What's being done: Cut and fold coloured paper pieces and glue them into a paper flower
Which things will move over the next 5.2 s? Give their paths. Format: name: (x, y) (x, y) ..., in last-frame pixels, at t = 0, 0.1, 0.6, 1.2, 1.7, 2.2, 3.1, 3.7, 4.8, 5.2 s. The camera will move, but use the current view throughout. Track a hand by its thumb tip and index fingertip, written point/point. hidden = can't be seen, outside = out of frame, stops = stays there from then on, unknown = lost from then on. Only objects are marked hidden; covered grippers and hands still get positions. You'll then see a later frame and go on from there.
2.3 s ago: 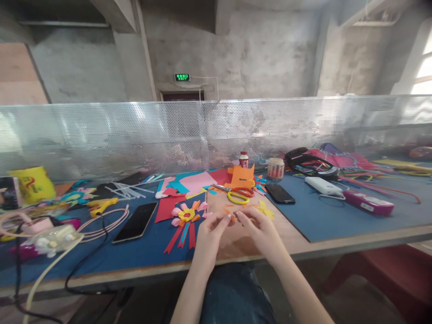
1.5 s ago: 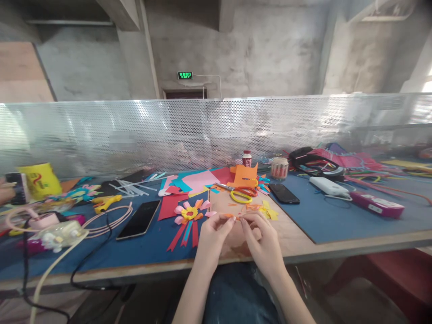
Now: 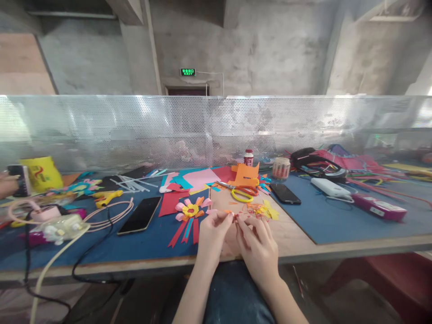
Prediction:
right hand: (242, 229)/(235, 218) (246, 227)/(240, 216) (243, 220)/(238, 218) (243, 216)/(240, 221) (244, 218)/(240, 220) (244, 220)/(240, 222) (244, 230)/(236, 220) (245, 221)/(238, 221) (242, 231)/(234, 218) (241, 215)/(242, 223)

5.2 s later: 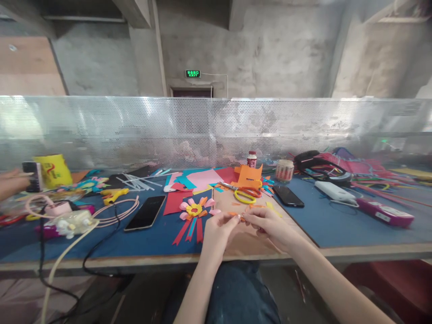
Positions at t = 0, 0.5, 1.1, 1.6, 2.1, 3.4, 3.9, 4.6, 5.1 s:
orange paper petal: (237, 216) (237, 217) (238, 217) (239, 218) (240, 214) (241, 216) (241, 220) (243, 224) (245, 224)
right hand: (244, 215)/(245, 224) (245, 220)/(246, 228) (246, 216)/(248, 227) (244, 216)/(243, 224) (249, 207)/(244, 218) (243, 218)/(239, 219) (245, 218)/(241, 217) stops

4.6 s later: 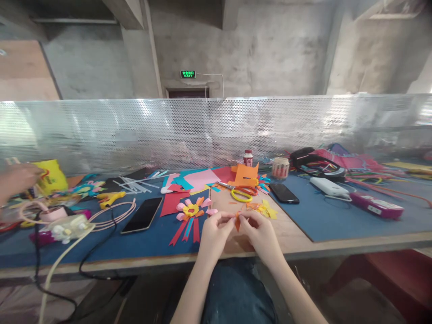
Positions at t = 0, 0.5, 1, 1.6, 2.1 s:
orange paper petal: (238, 222) (240, 222) (240, 222) (240, 224) (223, 205)
left hand: (235, 218)/(236, 218) (237, 218)/(235, 216) (239, 221)/(240, 222) (238, 220)/(239, 223) (191, 208)/(196, 205)
right hand: (240, 217)/(237, 221) (243, 216)/(243, 222) (244, 214)/(243, 220) (243, 216)/(244, 222) (228, 201)/(235, 206)

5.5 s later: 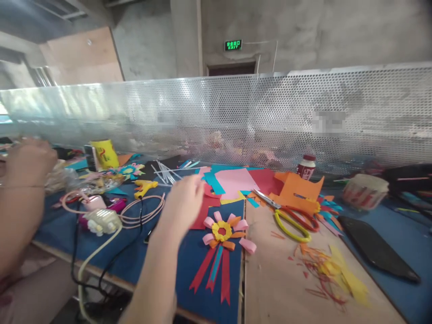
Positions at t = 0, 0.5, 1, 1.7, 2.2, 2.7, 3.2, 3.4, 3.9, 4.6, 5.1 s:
yellow hot glue gun: (144, 187) (152, 185) (165, 163) (218, 169) (216, 173) (218, 176) (222, 178) (224, 178) (242, 184) (268, 208) (268, 217)
pink paper loop petal: (217, 217) (217, 217) (217, 217) (217, 217) (217, 217) (217, 217) (217, 217) (217, 217) (218, 217) (219, 217) (222, 209)
left hand: (203, 181)/(204, 176) (157, 179)/(154, 185) (172, 168)/(168, 172) (218, 181)/(216, 184) (215, 184)/(213, 187) (217, 187)/(214, 191) (219, 189)/(216, 193) (219, 191)/(217, 195) (230, 204)/(233, 204) (215, 211)/(223, 210) (218, 202)/(226, 203)

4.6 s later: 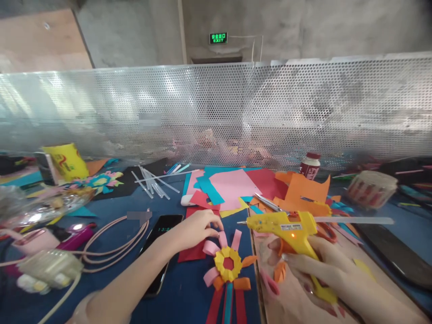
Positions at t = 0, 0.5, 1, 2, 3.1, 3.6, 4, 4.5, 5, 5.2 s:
yellow hot glue gun: (289, 229) (286, 237) (283, 250) (282, 252) hidden hidden (291, 317) stops
pink paper loop petal: (222, 238) (226, 228) (228, 235) (228, 236) (227, 228) (227, 227) (222, 229) (217, 228) (226, 230) (228, 232)
yellow paper flower with red centre: (228, 264) (228, 264) (228, 264) (228, 264) (228, 264) (228, 264) (228, 264) (230, 268) (240, 258) (242, 262)
left hand: (217, 233)/(226, 230) (220, 221)/(231, 221) (223, 229)/(238, 229) (223, 229)/(234, 229) (223, 223)/(231, 219) (221, 223)/(225, 220) (218, 224)/(223, 223) (216, 228)/(220, 220) (223, 233)/(228, 221) (227, 237)/(231, 224)
right hand: (280, 253)/(294, 267) (275, 255)/(294, 276) (273, 266)/(290, 282) (279, 267)/(288, 282) unknown

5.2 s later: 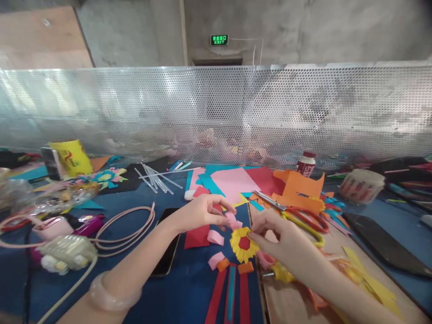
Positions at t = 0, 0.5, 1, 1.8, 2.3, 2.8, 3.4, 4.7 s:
pink paper loop petal: (231, 220) (233, 220) (235, 220) (235, 212) (235, 215) (235, 216) (235, 219) (240, 225)
yellow paper flower with red centre: (244, 243) (245, 243) (244, 242) (247, 225) (249, 226) (246, 231) (247, 242) (258, 239)
left hand: (231, 223)/(234, 213) (233, 225)/(236, 214) (234, 225)/(237, 213) (240, 237)/(243, 212) (242, 230)/(244, 222) (243, 230)/(240, 227) (244, 227)/(236, 233) (246, 237)/(248, 231)
right hand: (251, 232)/(254, 237) (251, 233)/(254, 238) (252, 232)/(255, 235) (263, 227)/(260, 229) (265, 229)/(260, 230) (263, 232)/(258, 234) (257, 235)/(251, 231) (259, 239)/(253, 235)

